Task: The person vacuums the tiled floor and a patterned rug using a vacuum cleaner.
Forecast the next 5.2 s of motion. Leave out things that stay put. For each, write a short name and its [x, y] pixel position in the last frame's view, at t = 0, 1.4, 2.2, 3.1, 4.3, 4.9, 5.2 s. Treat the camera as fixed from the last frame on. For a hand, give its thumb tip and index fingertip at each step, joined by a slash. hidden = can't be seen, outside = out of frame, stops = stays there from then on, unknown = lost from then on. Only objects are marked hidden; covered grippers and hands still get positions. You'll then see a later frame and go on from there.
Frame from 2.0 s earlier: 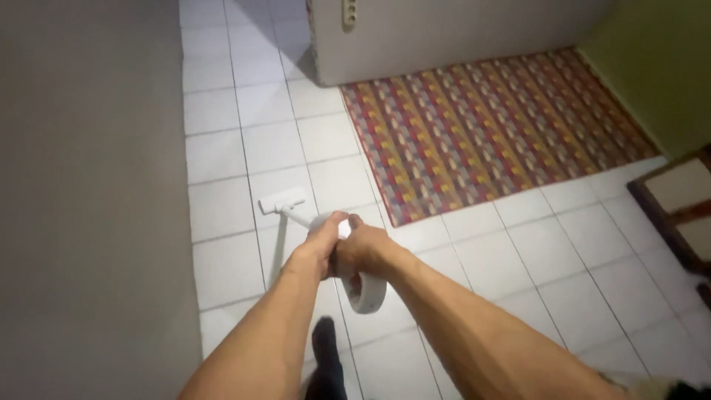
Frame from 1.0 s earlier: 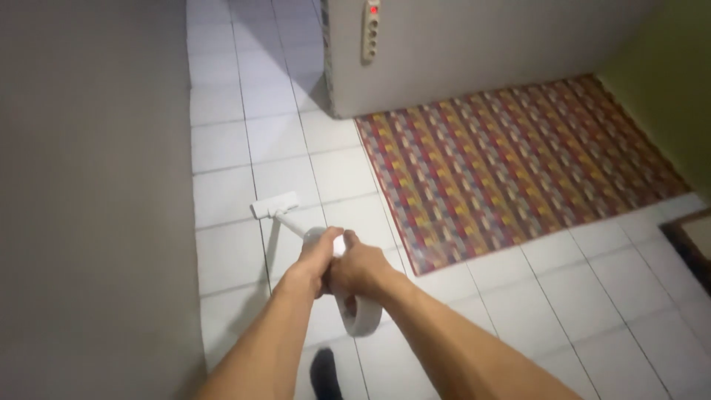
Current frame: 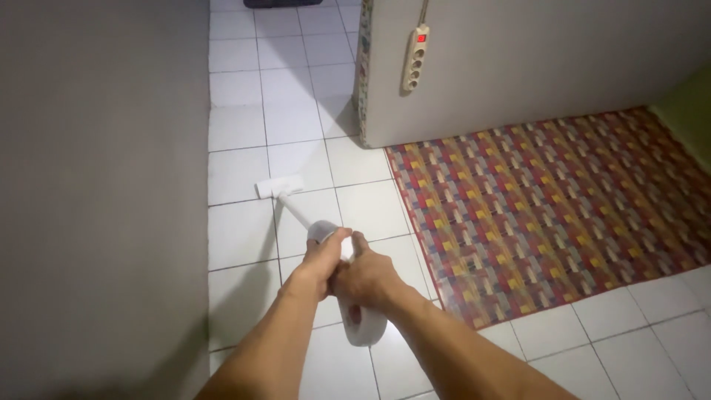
white stick vacuum cleaner: [333, 240] [338, 352] [291, 229] [295, 325] [296, 270] [282, 210] [283, 226]
left hand: [348, 228]/[323, 238] [354, 335]/[354, 347] [304, 214]/[294, 229] [306, 308]/[314, 322] [312, 252]/[311, 268] [295, 194]/[288, 210] [297, 213]/[292, 227]
right hand: [335, 279]/[339, 262] outside/[359, 354] [283, 270]/[295, 248] [300, 392]/[300, 344] [291, 318]/[300, 292] [276, 247]/[287, 229] [276, 265]/[282, 251]

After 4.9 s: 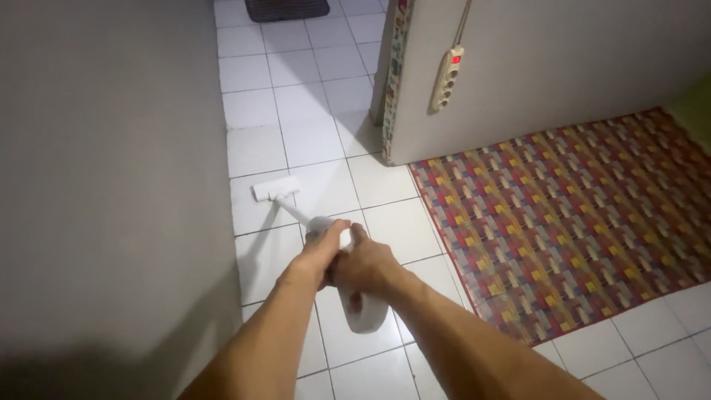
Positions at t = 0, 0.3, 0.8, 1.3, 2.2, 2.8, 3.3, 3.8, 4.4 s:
white stick vacuum cleaner: [331, 236] [335, 252] [359, 347] outside [324, 288] [315, 253] [328, 320] outside outside
left hand: [345, 219]/[331, 232] [350, 238]/[337, 250] [373, 327]/[376, 347] outside [338, 274]/[320, 282] [329, 242]/[306, 245] [342, 305]/[332, 308] outside outside
right hand: [334, 276]/[338, 255] [337, 296]/[337, 278] outside/[370, 375] outside/[415, 399] [319, 341]/[325, 316] [306, 302]/[314, 282] [321, 384]/[327, 349] outside outside

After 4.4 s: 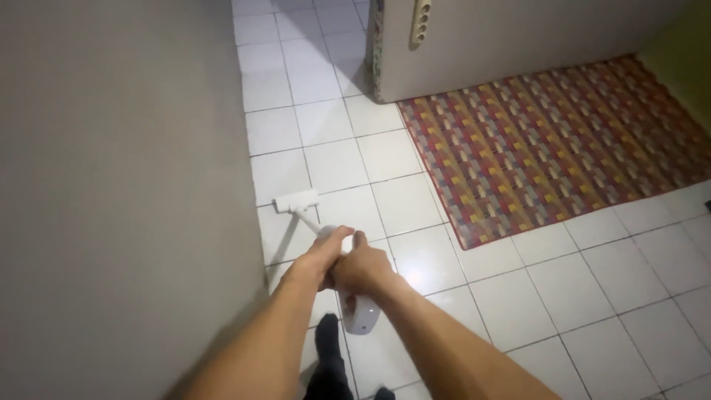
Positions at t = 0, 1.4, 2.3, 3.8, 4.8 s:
white stick vacuum cleaner: [339, 243] [327, 209] [359, 336] [339, 259] [469, 388]
left hand: [349, 227]/[350, 248] [339, 195]/[316, 204] [365, 318]/[374, 344] [353, 252]/[327, 258] [481, 367]/[473, 376]
right hand: [337, 279]/[339, 264] [337, 260]/[329, 237] [353, 377]/[364, 341] [338, 312]/[353, 266] outside/[508, 377]

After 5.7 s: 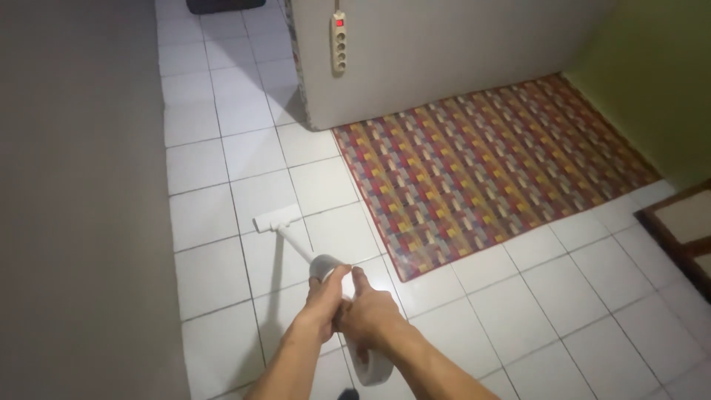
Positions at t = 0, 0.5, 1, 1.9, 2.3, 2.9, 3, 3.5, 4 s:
white stick vacuum cleaner: [336, 277] [321, 232] [361, 241] [551, 354] [561, 356] [510, 278] [495, 260] [462, 220] [498, 201]
left hand: [346, 267]/[323, 276] [331, 223]/[307, 236] [372, 225]/[357, 235] [551, 327]/[537, 334] [566, 327]/[541, 331] [519, 258]/[507, 265] [502, 242]/[501, 249] [463, 201]/[467, 205] [489, 181]/[496, 196]
right hand: [342, 325]/[345, 294] [320, 261]/[349, 223] [373, 257]/[388, 225] [601, 399]/[592, 344] outside/[595, 337] [530, 296]/[530, 253] [513, 278]/[517, 237] [481, 220]/[488, 187] [536, 213]/[532, 186]

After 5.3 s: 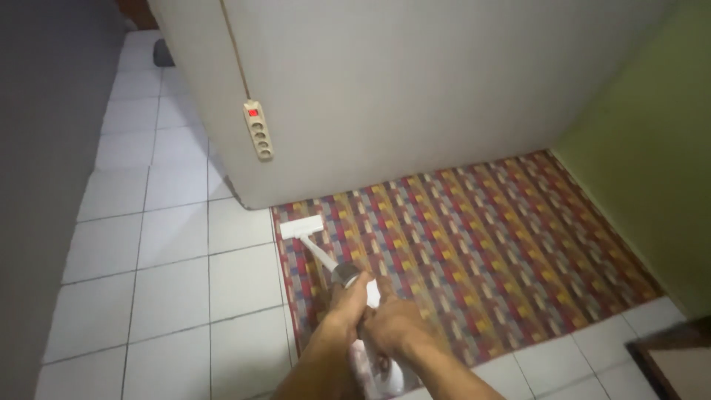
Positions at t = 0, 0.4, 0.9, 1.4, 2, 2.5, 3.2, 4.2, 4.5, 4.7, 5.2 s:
white stick vacuum cleaner: [355, 282] [345, 259] [366, 331] outside [368, 339] [350, 270] [385, 392] outside outside [366, 364] [353, 298]
left hand: [368, 274]/[358, 280] [355, 251]/[335, 263] [376, 310]/[378, 314] [413, 393]/outside [382, 320]/[382, 322] [363, 259]/[351, 266] [395, 370]/[381, 367] outside outside/[382, 397] [381, 345]/[354, 344] [366, 287]/[346, 295]
right hand: [363, 309]/[387, 272] [350, 278]/[371, 244] [369, 360]/[387, 316] outside [374, 375]/[394, 329] [354, 291]/[377, 262] outside/[411, 375] outside outside outside/[399, 357] [358, 332]/[383, 292]

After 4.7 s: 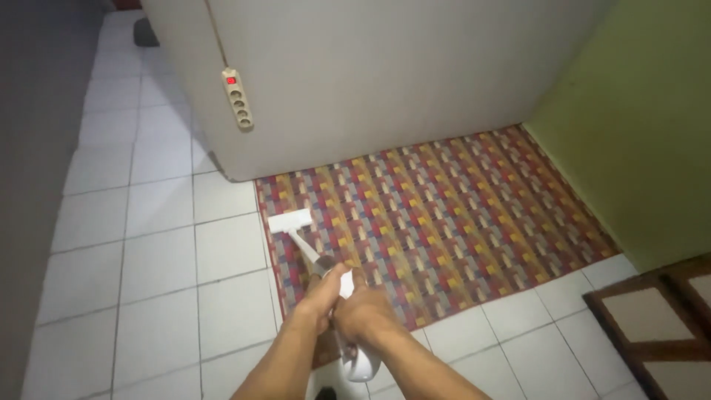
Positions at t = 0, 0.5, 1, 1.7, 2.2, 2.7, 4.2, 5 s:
white stick vacuum cleaner: [334, 276] [325, 227] [345, 278] outside [376, 373] [356, 263] outside [382, 318]
left hand: [347, 262]/[328, 271] [335, 218]/[322, 232] [353, 255]/[367, 268] [395, 370]/[402, 383] [377, 336]/[387, 355] [361, 247]/[370, 260] [410, 361]/[432, 377] [382, 290]/[387, 291]
right hand: [335, 305]/[361, 266] [326, 247]/[350, 221] [347, 308]/[363, 278] outside [378, 372]/[367, 381] [358, 265]/[356, 282] outside [396, 329]/[389, 329]

